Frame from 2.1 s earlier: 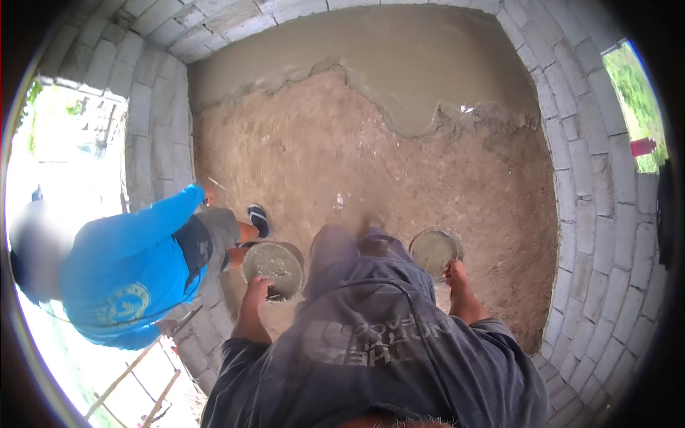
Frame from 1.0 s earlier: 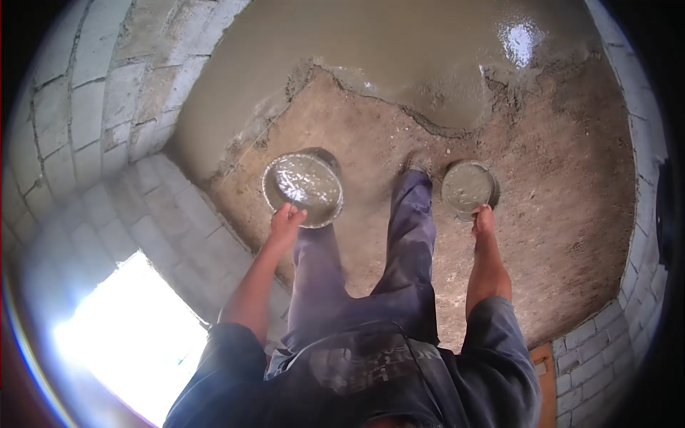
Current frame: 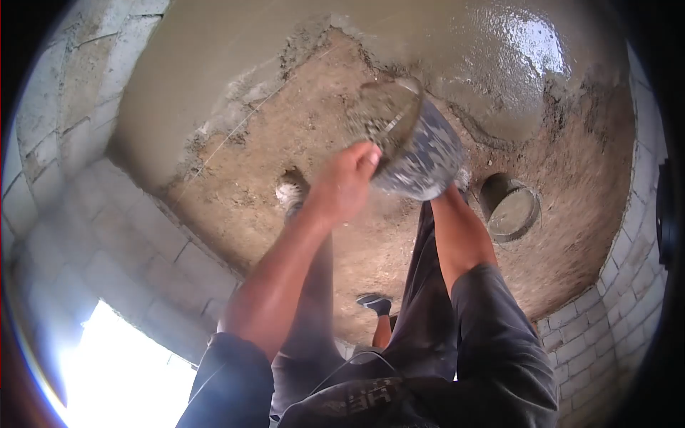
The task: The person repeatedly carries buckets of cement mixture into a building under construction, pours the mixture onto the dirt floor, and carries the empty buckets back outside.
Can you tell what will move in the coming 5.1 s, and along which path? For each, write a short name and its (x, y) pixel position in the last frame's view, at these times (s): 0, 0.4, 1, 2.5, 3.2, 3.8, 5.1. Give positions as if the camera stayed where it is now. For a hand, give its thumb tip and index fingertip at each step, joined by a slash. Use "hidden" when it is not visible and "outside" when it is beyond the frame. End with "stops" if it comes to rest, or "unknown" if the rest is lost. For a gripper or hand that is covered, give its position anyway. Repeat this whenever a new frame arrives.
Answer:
black plastic bucket: (409, 141) (347, 102) (360, 123) (382, 243) (382, 243) (382, 243) (379, 249)
black plastic bucket: (510, 209) (510, 209) (510, 209) (506, 207) (496, 266) (435, 165) (377, 190)
left hand: (380, 156)/(377, 154) (271, 114)/(282, 116) (268, 149)/(280, 152) (536, 251)/(531, 248) (555, 378)/(554, 372) (457, 195)/(446, 194) (379, 239)/(379, 239)
right hand: (439, 125)/(412, 123) (404, 75)/(406, 87) (380, 122)/(412, 120) (490, 336)/(500, 324) (505, 281)/(498, 272) (486, 198)/(468, 184) (394, 274)/(399, 269)

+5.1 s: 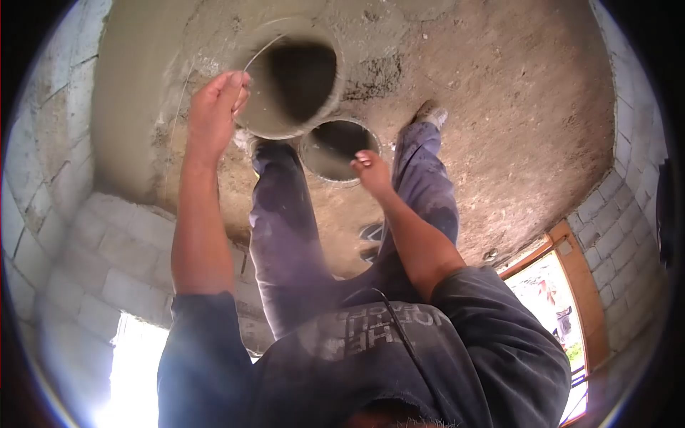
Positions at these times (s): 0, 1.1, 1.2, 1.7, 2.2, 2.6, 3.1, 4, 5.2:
black plastic bucket: (339, 150) (550, 244) (536, 277) (465, 306) (484, 305) (499, 302) (478, 294) (497, 313) (496, 311)
black plastic bucket: (287, 78) (243, 281) (268, 262) (428, 254) (574, 236) (613, 191) (629, 238) (594, 269) (551, 329)
left hand: (239, 75)/(250, 82) (150, 313)/(163, 319) (165, 291)/(177, 304) (429, 280)/(389, 281) (622, 228)/(613, 228) (634, 189)/(635, 179) (633, 238)/(634, 235) (597, 271)/(598, 267) (558, 332)/(558, 332)
right hand: (353, 161)/(360, 157) (569, 267)/(562, 274) (553, 290)/(547, 295) (480, 333)/(479, 333) (493, 330)/(495, 328) (490, 334)/(495, 332) (483, 322)/(488, 316) (497, 334)/(502, 330) (497, 329)/(500, 329)

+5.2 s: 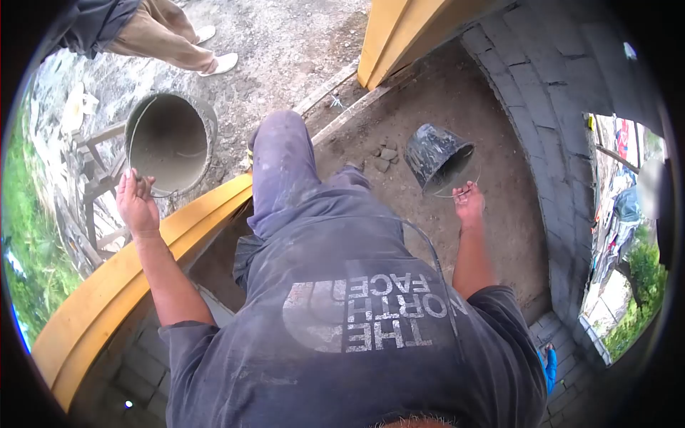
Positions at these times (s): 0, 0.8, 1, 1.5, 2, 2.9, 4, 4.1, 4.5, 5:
black plastic bucket: (440, 159) (427, 162) (386, 143) (330, 54) outside outside outside outside outside (537, 1)
black plastic bucket: (171, 143) (192, 70) (195, 25) outside outside hidden outside outside outside outside
left hand: (130, 173)/(135, 172) (172, 55)/(172, 57) (178, 7)/(177, 9) outside outside unknown
right hand: (474, 184)/(469, 184) (432, 131)/(427, 138) (380, 113)/(374, 116) (319, 24)/(315, 28) outside outside outside outside outside outside

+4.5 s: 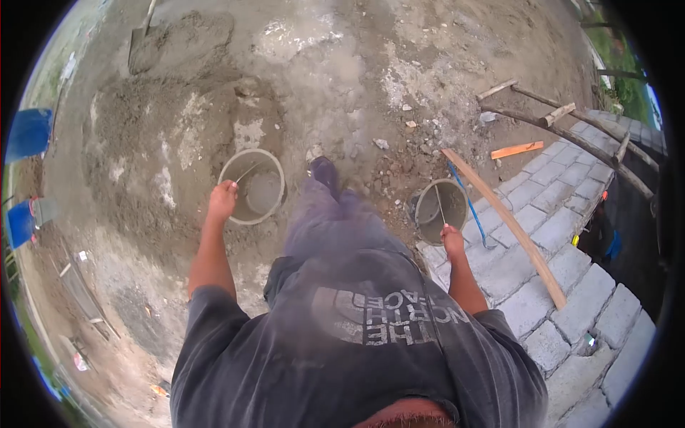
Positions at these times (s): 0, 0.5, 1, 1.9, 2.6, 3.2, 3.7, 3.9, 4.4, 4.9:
black plastic bucket: (440, 210) (408, 122) (365, 70) (361, 66) stops
black plastic bucket: (252, 186) (289, 129) (303, 89) (308, 85) stops
left hand: (233, 186)/(235, 192) (283, 127)/(282, 128) (305, 82)/(303, 84) (311, 102)/(312, 98) (230, 206)/(228, 207) (242, 232)/(238, 228) (237, 240)/(234, 233) (228, 239)/(227, 228) (194, 280)/(194, 276) (222, 285)/(222, 281)
right hand: (444, 228)/(441, 238) (415, 114)/(419, 120) (368, 71)/(371, 73) (375, 79)/(372, 75) (427, 203)/(427, 203) (437, 260)/(435, 257) (392, 338)/(389, 338) (371, 345)/(369, 344) (356, 355)/(355, 353) (367, 364)/(368, 359)

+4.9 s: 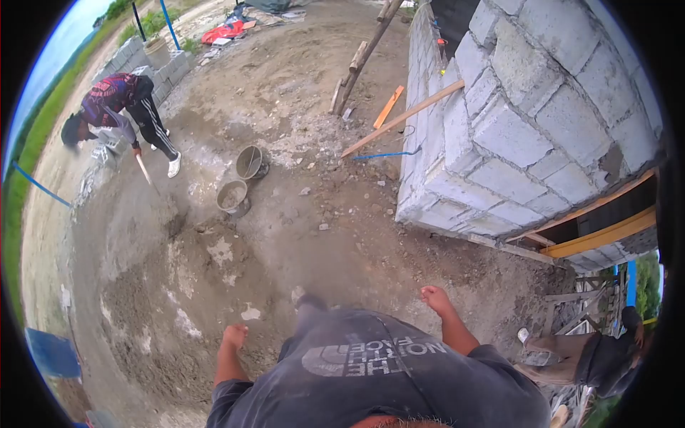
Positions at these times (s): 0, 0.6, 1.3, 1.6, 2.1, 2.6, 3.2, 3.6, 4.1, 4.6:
left hand: (244, 327)/(245, 328) (242, 333)/(242, 338) (225, 344)/(224, 340) (228, 335)/(227, 334) (253, 374)/(252, 373) (263, 376)/(262, 372) (253, 384)/(251, 380) (262, 387)/(260, 385) (262, 392)/(259, 388) (254, 388)/(252, 385)
right hand: (422, 292)/(420, 291) (428, 347)/(426, 346) (403, 379)/(401, 380) (409, 365)/(406, 366) (421, 386)/(418, 386) (434, 378)/(431, 377) (430, 384)/(428, 384) stops

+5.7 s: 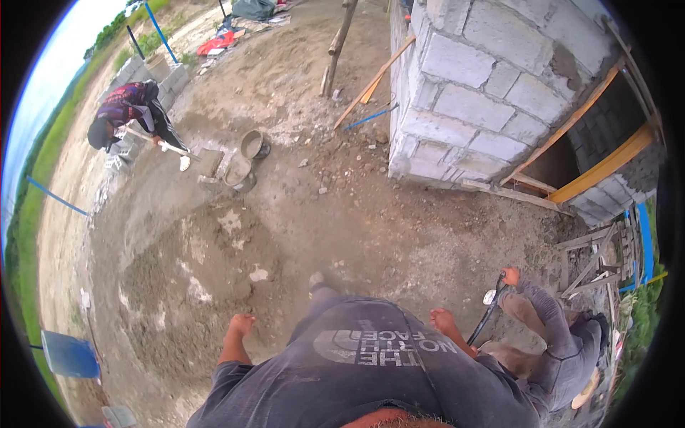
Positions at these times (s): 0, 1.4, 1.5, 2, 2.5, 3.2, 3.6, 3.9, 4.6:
left hand: (253, 318)/(253, 317) (255, 315)/(254, 315) (254, 315)/(252, 315) (254, 319)/(253, 319) (258, 319)/(257, 320) (253, 320)/(252, 321) (250, 325)/(249, 326) (244, 321)/(246, 326) (222, 225)/(223, 230)
right hand: (431, 312)/(430, 313) (432, 310)/(430, 312) (433, 309)/(431, 310) (430, 309)/(429, 310) (433, 310)/(431, 312) (432, 306)/(430, 309) (424, 290)/(422, 293) (413, 268)/(411, 268) (389, 206)/(390, 209)

